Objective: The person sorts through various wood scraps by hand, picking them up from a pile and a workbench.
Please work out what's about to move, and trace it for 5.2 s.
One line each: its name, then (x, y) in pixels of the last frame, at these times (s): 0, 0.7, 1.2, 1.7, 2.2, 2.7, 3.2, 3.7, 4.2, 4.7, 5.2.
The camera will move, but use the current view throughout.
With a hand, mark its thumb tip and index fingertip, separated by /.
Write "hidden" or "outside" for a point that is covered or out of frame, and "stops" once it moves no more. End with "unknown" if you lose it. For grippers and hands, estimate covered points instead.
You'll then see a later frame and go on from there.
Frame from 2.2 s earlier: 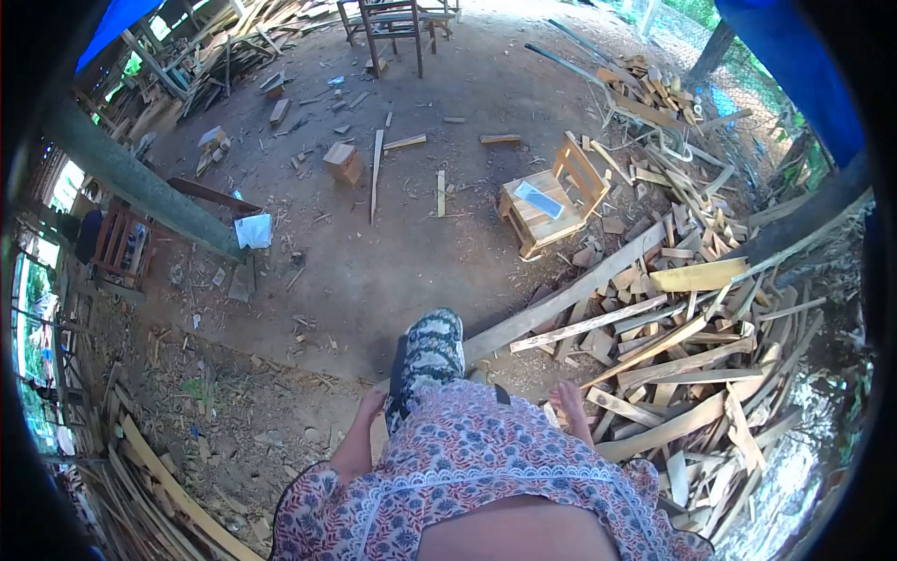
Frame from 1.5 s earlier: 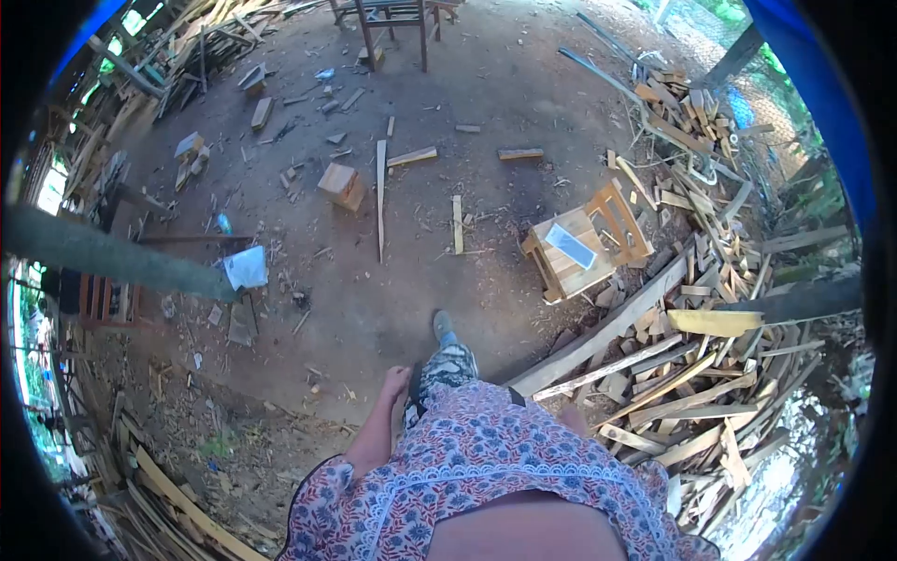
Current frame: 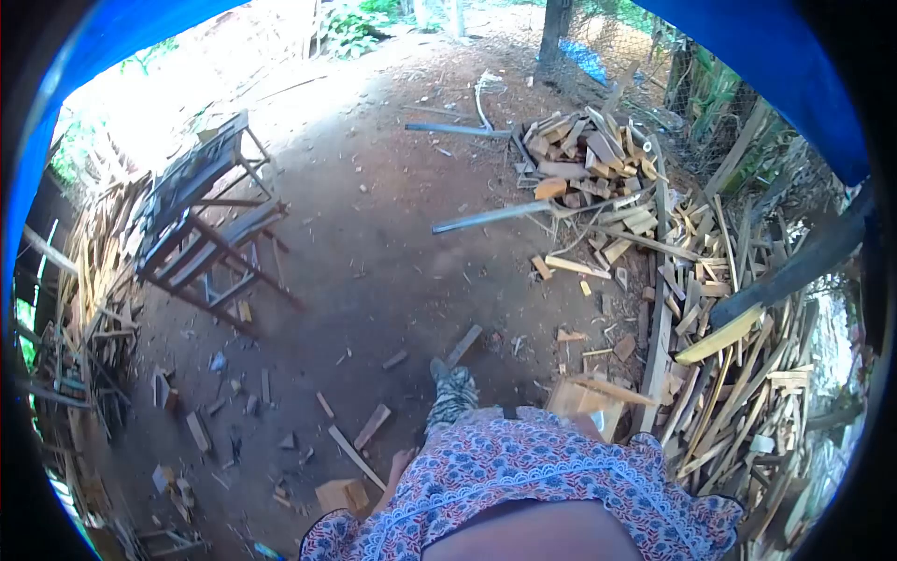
broad yellowish wood slab: hidden hidden hidden hidden hidden (615, 110) (632, 106) (546, 111) (543, 128) (546, 122) (566, 133)
flat brown wooden slat: hidden hidden (631, 116) (630, 113) (575, 81) (556, 89) (554, 93) (539, 78) (534, 91) (541, 86) (566, 99)
narrow tan wood strip: hidden (574, 135) (574, 135) (574, 135) (574, 135) (574, 135) (574, 135) (574, 135) (572, 139) (567, 142) (565, 152)
left hand: (416, 445)/(411, 452) (374, 291)/(376, 297) (457, 232)/(456, 240) (512, 162)/(507, 169) (561, 94)/(557, 103) (552, 111)/(551, 119) (548, 113)/(549, 124) (542, 110)/(545, 124) (542, 120)/(542, 138) (545, 116)/(548, 134) (559, 123)/(557, 138)
right hand: (561, 423)/(564, 420) (537, 290)/(539, 289) (616, 168)/(620, 174) (628, 143)/(633, 143) (582, 117)/(576, 120) (614, 120)/(624, 120) (647, 116)/(644, 120) (577, 119)/(566, 129) (575, 139)/(576, 144) (580, 135)/(579, 139) (624, 140)/(629, 144)

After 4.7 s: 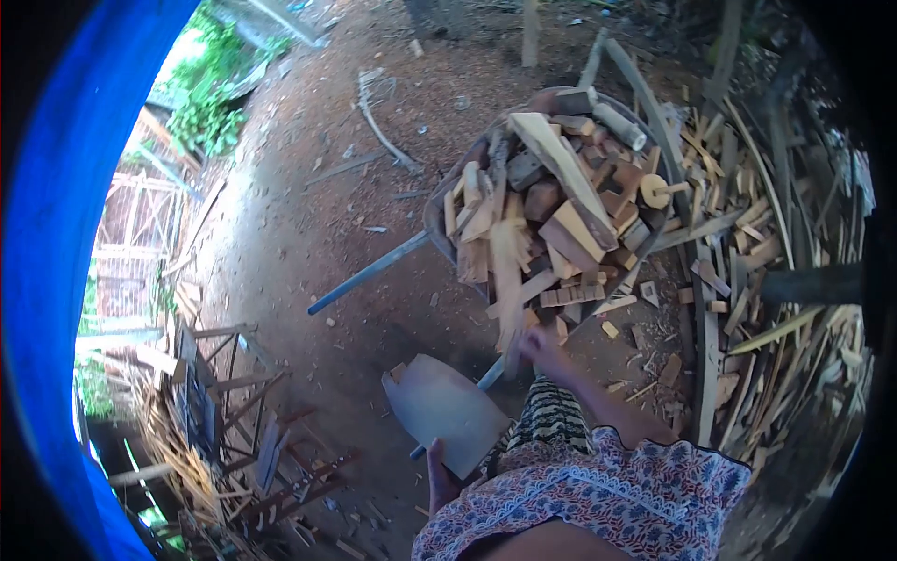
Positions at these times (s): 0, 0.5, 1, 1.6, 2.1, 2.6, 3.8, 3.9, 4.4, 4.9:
broad yellowish wood slab: (448, 412) (496, 381) (502, 316) (446, 332) (398, 475) (406, 546) (300, 507) (282, 497) (226, 455) (199, 421)
long tapered pale wood piece: (563, 175) (563, 175) (558, 169) (486, 385) (434, 469) (411, 522) (322, 501) (302, 490) (243, 448) (211, 415)
flat brown wooden slat: (397, 376) (458, 330) hidden hidden hidden hidden hidden hidden hidden hidden
thin light wooden board: hidden hidden (605, 183) (605, 183) (577, 185) (543, 242) (327, 451) (320, 441) (262, 375) (252, 350)
left hand: (438, 440)/(461, 430) (470, 402)/(481, 395) (475, 344)/(491, 338) (429, 363)/(448, 346) (392, 487)/(406, 479) (404, 553)/(412, 541) (304, 513)/(313, 503) (285, 502)/(294, 493) (229, 461)/(238, 452) (202, 427)/(210, 422)
right hand: (520, 344)/(522, 346) (610, 250)/(621, 247) (577, 216)/(587, 226) (517, 421)/(510, 408) (594, 204)/(604, 197) (557, 271)/(569, 256) (362, 457)/(369, 457) (350, 442)/(356, 442) (286, 381)/(293, 380) (267, 350)/(273, 345)

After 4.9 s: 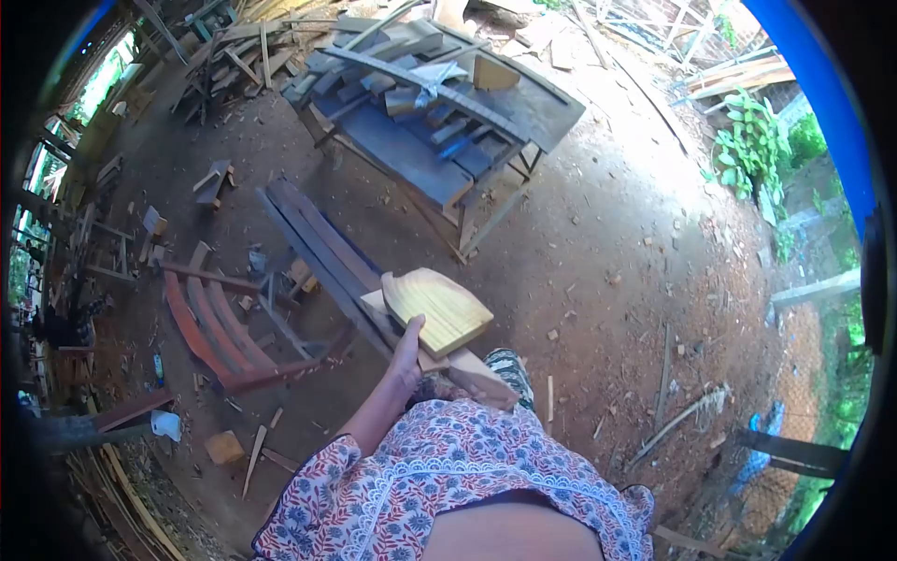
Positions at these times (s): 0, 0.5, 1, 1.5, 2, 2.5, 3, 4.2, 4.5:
broad yellowish wood slab: (437, 310) (409, 169) outside (399, 12) (396, 27) stops
long tapered pale wood piece: (460, 369) (446, 223) (400, 21) (404, 34) (388, 50) stops
thin light wooden board: (549, 398) (584, 253) (573, 106) (460, 75) (427, 39) (424, 48) stops
metal file with cloth-wrapped handle: hidden (438, 79) (438, 79) (438, 79) (438, 79) (438, 79) (438, 79) (451, 105) (426, 131)
left hand: (420, 313)/(429, 316) (398, 169)/(405, 185) outside (390, 10)/(391, 19) (392, 24)/(382, 32) (379, 20)/(370, 25) (377, 52)/(381, 52) (358, 100)/(360, 107) (366, 90)/(368, 98)
right hand: (544, 434)/(547, 443) (574, 289)/(575, 302) (577, 137)/(582, 142) (451, 91)/(464, 90) (422, 46)/(434, 47) (412, 53)/(416, 52) (415, 79)/(437, 76) (446, 114)/(455, 107) (420, 160)/(431, 150)

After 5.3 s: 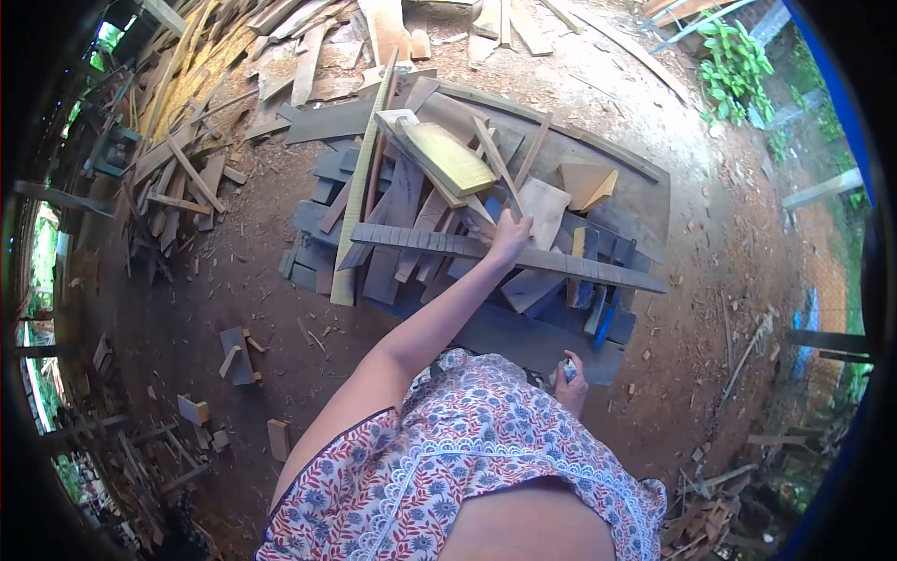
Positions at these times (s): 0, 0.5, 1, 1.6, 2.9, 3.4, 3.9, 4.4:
thin light wooden board: (499, 167) (522, 179) (558, 309) (555, 306) (545, 303) (550, 305) (551, 302) (545, 324)
metal file with cloth-wrapped handle: (569, 370) (632, 396) (635, 363) (657, 304) (659, 329) (653, 349) (629, 378) (647, 359)
left hand: (531, 218)/(520, 216) (544, 221)/(545, 217) (549, 340)/(560, 343) (541, 341)/(550, 344) (532, 351)/(518, 332) (537, 359)/(520, 337) (531, 347)/(521, 331) (545, 361)/(542, 347)
right hand: (559, 365)/(566, 354) (609, 389)/(619, 379) (619, 382)/(625, 361) (637, 335)/(637, 318) (635, 350)/(635, 334) (637, 357)/(636, 342) (619, 385)/(613, 368) (626, 372)/(622, 356)

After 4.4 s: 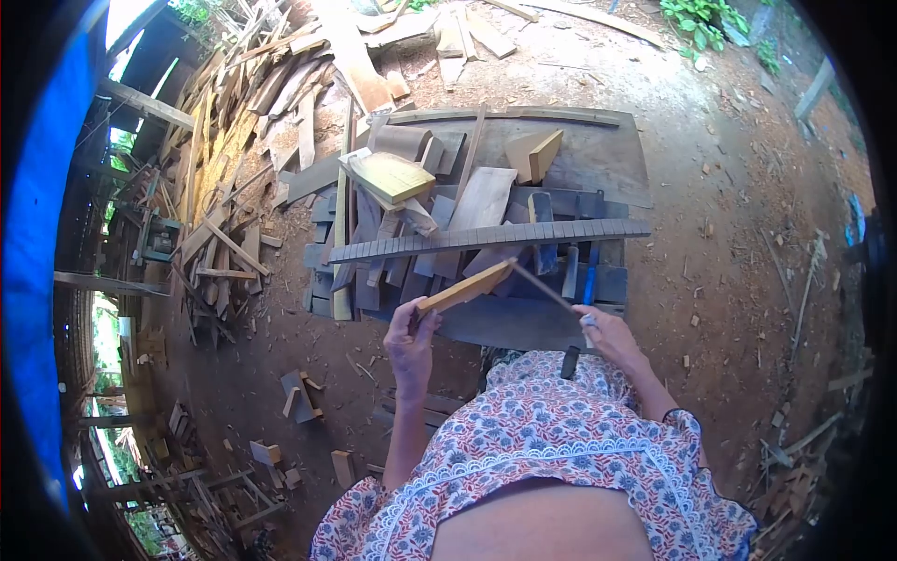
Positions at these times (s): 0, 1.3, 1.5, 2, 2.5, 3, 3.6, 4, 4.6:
broad yellowish wood slab: (391, 175) (391, 175) (391, 175) (396, 172) (410, 169) (485, 256) (484, 262) (483, 264) (494, 262)
thin light wooden board: (465, 288) (540, 183) stops
metal file with cloth-wrapped handle: (547, 290) (657, 325) (652, 325) (643, 346) (642, 326) (578, 259) (542, 261) (526, 267) (500, 282)
left hand: (433, 312)/(426, 300) (432, 183)/(442, 197) (409, 171)/(423, 185) (409, 172)/(427, 181) (389, 180)/(393, 176) (450, 251)/(462, 254) (439, 262)/(453, 260) (439, 266)/(451, 264) (477, 286)/(462, 274)
right hand: (583, 323)/(577, 307) (654, 353)/(657, 338) (647, 342)/(650, 327) (640, 349)/(645, 334) (643, 336)/(646, 319) (611, 317)/(611, 295) (569, 295)/(566, 281) (568, 305)/(566, 292) (558, 324)/(551, 302)

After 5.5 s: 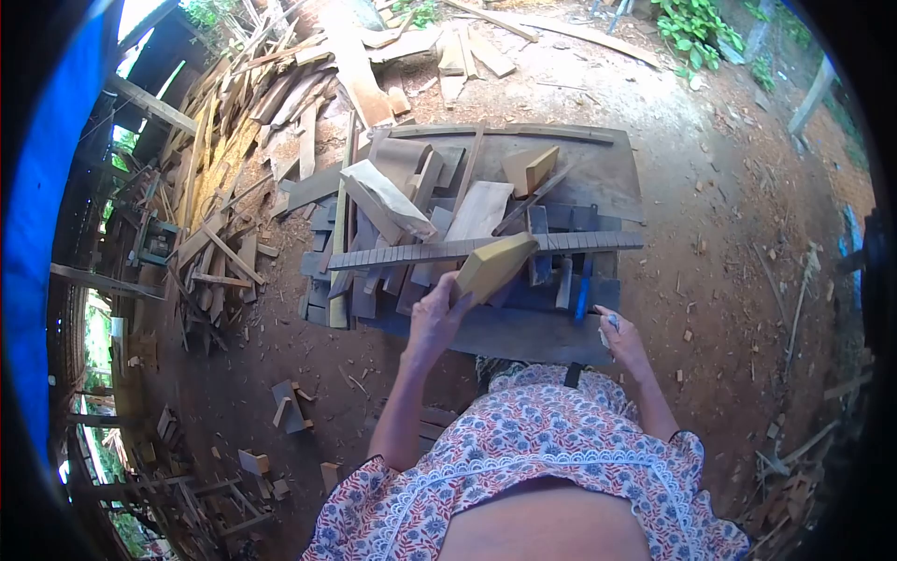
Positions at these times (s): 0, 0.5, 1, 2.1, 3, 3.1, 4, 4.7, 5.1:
broad yellowish wood slab: (495, 268) (494, 264) (474, 270) (486, 272) (478, 270) (455, 214) (476, 191) stops
long tapered pale wood piece: (388, 199) (388, 199) (388, 199) (388, 199) (388, 199) (388, 199) (384, 200) (377, 175) (426, 242)
metal file with cloth-wrapped handle: (586, 309) (534, 299) (518, 293) (486, 293) (577, 274) (599, 273) (582, 275) (579, 277) (601, 260)
left hand: (469, 297)/(460, 277) (461, 285)/(475, 266) (422, 285)/(405, 263) (462, 288)/(454, 274) (443, 281)/(438, 271) (429, 234)/(422, 228) (434, 229)/(452, 232) (385, 214)/(392, 214) (368, 302)/(387, 304)
right hand: (602, 319)/(597, 312) (582, 346)/(575, 331) (556, 335)/(551, 323) (548, 320)/(542, 302) (600, 317)/(599, 303) (616, 323)/(617, 309) (605, 329)/(606, 315) (608, 327)/(610, 313) (625, 306)/(626, 293)

